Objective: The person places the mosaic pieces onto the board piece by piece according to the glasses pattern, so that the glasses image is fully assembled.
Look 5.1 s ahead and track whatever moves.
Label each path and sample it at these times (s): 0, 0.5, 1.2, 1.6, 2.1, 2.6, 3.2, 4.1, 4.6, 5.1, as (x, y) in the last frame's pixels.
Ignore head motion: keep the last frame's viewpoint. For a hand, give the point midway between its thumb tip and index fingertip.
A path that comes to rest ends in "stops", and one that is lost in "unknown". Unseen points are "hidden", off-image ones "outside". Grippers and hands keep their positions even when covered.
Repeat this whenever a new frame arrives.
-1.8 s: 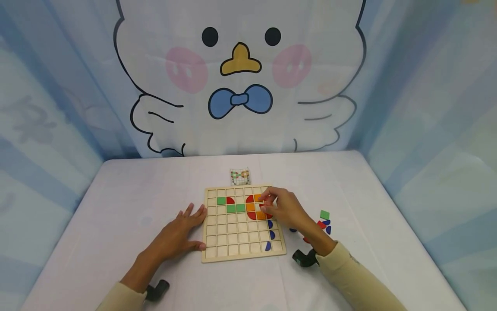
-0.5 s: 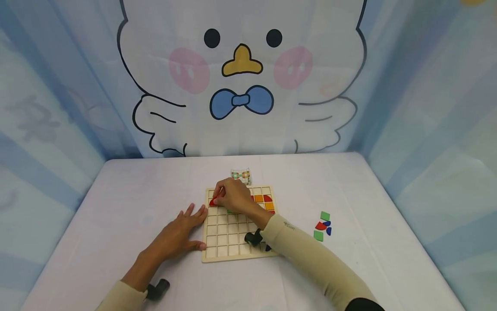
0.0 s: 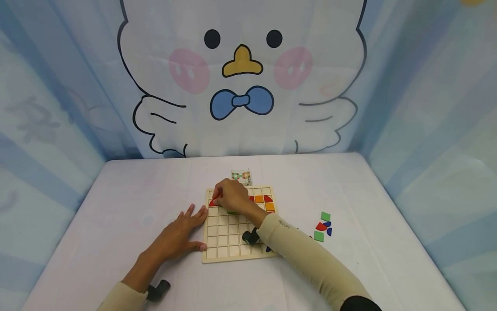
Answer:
green square tile: (325, 217) (325, 217) (325, 217) (325, 216) (326, 215) (322, 215) (307, 211) (251, 199) (220, 209) (213, 212)
right hand: (216, 201) (218, 200) (266, 202) (302, 205) (321, 214) (322, 215) (307, 209) (255, 196) (224, 207) (217, 208)

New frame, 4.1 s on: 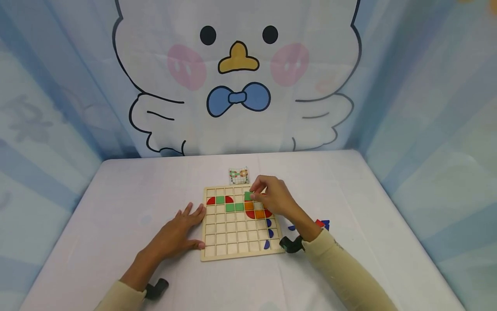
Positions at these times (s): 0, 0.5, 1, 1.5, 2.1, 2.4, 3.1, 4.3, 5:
green square tile: (248, 196) (218, 206) (210, 209) stops
red quarter-circle tile: (307, 237) (307, 237) (307, 237) (307, 237) (307, 237) (307, 237) (307, 234) (268, 221) (220, 215)
right hand: (252, 193) (221, 204) (214, 206) (218, 207) (262, 205) (284, 208) (303, 232) (270, 220) (223, 213)

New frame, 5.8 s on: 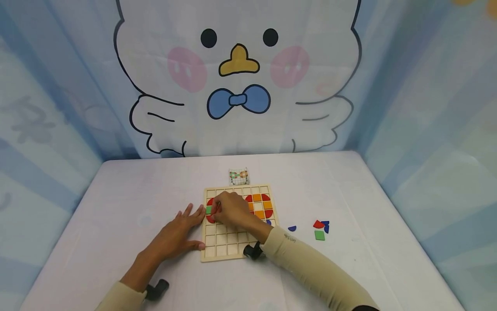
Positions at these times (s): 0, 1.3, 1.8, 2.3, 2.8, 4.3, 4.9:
green square tile: (320, 235) (320, 235) (320, 235) (319, 233) (315, 233) (220, 216) (221, 217)
right hand: (214, 216) (262, 208) (304, 218) (316, 231) (314, 234) (224, 213) (227, 213)

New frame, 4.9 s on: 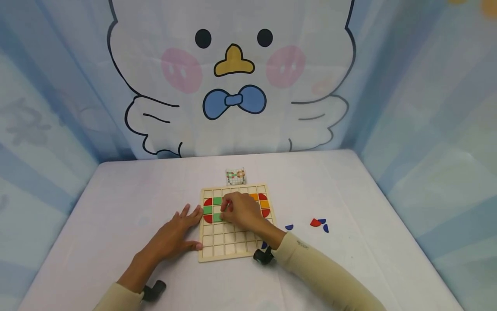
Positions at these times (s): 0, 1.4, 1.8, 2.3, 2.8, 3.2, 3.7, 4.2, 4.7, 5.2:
red quarter-circle tile: (315, 223) (314, 222) (310, 220) (288, 210) (257, 207) (234, 212) (226, 216) stops
right hand: (224, 213) (313, 220) (309, 220) (289, 210) (256, 205) (234, 210) (228, 213) (229, 212) (268, 207) (295, 218)

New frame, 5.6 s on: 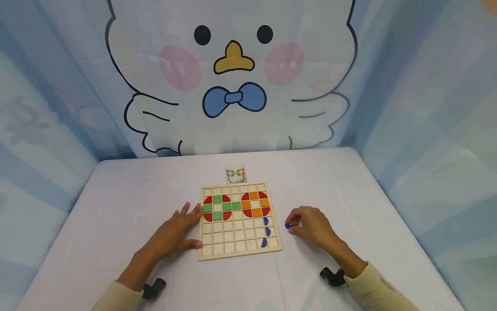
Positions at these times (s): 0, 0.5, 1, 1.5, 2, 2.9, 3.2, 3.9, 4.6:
blue semicircle tile: (288, 225) (284, 223) (283, 222) (278, 218) (237, 223) (210, 227) stops
right hand: (289, 226) (287, 225) (284, 222) (278, 219) (238, 223) (210, 226) (210, 225) (250, 214) (314, 211)

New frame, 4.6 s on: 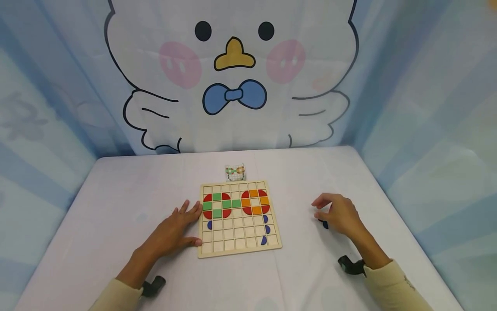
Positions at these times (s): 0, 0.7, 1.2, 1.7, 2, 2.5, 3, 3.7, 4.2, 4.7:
blue semicircle tile: (319, 218) (316, 218) (283, 220) (227, 230) (211, 236) stops
blue semicircle tile: (325, 225) (325, 225) (325, 225) (325, 225) (325, 225) (325, 225) (325, 225) (325, 225) (325, 225) (311, 224)
right hand: (313, 210) (316, 217) (283, 217) (228, 226) (212, 232) (210, 233) (238, 222) (315, 217) (323, 225) (310, 223)

